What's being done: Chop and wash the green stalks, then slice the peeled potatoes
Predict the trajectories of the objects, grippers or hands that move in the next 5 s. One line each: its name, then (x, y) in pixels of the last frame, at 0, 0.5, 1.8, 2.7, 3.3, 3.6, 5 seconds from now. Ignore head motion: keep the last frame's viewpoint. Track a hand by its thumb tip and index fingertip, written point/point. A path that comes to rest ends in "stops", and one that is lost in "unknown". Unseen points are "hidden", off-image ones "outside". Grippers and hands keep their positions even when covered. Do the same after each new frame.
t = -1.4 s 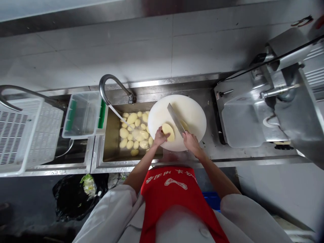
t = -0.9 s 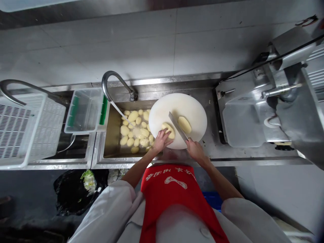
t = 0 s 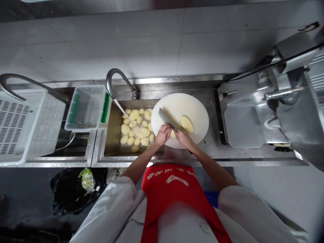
steel cleaver: (168, 120) (176, 126) (212, 129) (220, 138) (175, 138) (183, 135) hidden
peeled potato half: (171, 132) (174, 131) (177, 130) (175, 131) (161, 146) (170, 137) (178, 133)
left hand: (171, 131)/(173, 129) (173, 129)/(175, 130) (178, 125)/(182, 122) (174, 126)/(178, 123) (153, 147)/(162, 141) (163, 138)/(172, 134) (178, 138)/(180, 138)
right hand: (176, 133)/(176, 134) (186, 141)/(187, 141) (213, 140)/(210, 145) (219, 150)/(215, 153) (187, 150)/(188, 152) (192, 148)/(194, 149) unknown

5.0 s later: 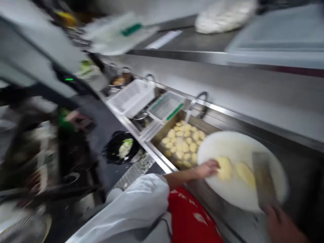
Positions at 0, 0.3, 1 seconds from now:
steel cleaver: hidden (265, 191) (247, 177)
left hand: (218, 173)/(219, 174) (231, 168)/(238, 168) (230, 165)/(240, 169)

